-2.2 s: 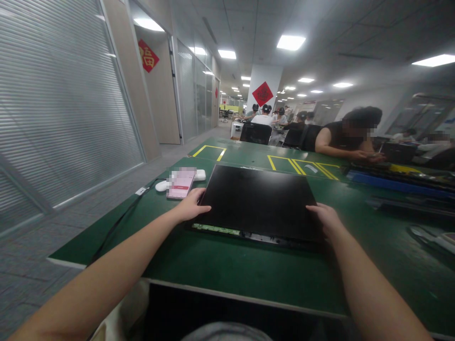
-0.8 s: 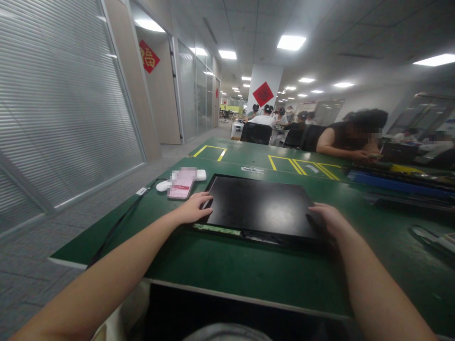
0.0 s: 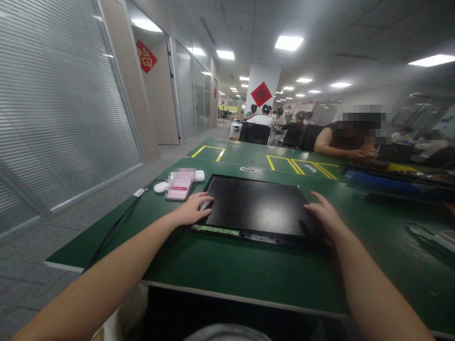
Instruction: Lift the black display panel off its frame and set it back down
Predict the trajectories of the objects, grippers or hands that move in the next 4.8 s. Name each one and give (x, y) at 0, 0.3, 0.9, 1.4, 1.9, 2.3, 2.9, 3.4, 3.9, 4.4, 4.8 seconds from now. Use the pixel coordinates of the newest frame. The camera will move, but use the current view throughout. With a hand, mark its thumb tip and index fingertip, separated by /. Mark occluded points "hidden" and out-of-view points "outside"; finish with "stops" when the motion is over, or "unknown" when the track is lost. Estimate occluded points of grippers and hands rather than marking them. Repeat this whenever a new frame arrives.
left hand: (212, 211)/(214, 201) (211, 210)/(213, 201) (211, 211)/(212, 201) (210, 211)/(212, 200) (210, 211)/(212, 201) (209, 220)/(214, 203) (207, 223)/(214, 209) (208, 223)/(214, 210) (203, 203)/(207, 198) (201, 203)/(205, 195) (201, 202)/(210, 191)
right hand: (304, 205)/(309, 193) (307, 204)/(309, 192) (307, 205)/(306, 195) (306, 207)/(305, 199) (307, 209)/(304, 205) (309, 210)/(305, 206) (306, 212)/(302, 208) (307, 214)/(301, 209) (314, 221)/(303, 209) stops

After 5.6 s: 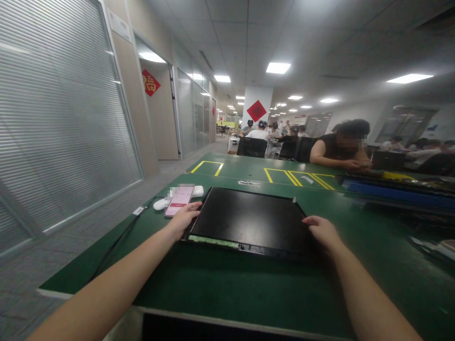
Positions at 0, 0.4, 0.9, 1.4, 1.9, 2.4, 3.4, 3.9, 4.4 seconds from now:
black display panel: (250, 218) (251, 218) (251, 217) (251, 215) (251, 215) (251, 215) (256, 203) (260, 206) hidden
left hand: (202, 214)/(202, 204) (204, 213)/(203, 204) (205, 211)/(209, 206) (209, 212)/(210, 201) (210, 214)/(211, 202) (211, 214)/(212, 203) (202, 206)/(205, 195) (200, 206)/(207, 198) (212, 223)/(215, 210)

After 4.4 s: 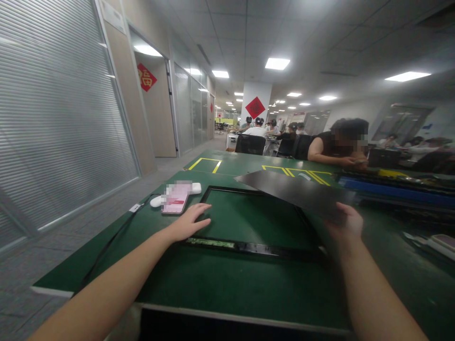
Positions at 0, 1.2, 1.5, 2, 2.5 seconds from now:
left hand: (210, 219)/(212, 207) (212, 228)/(215, 216) stops

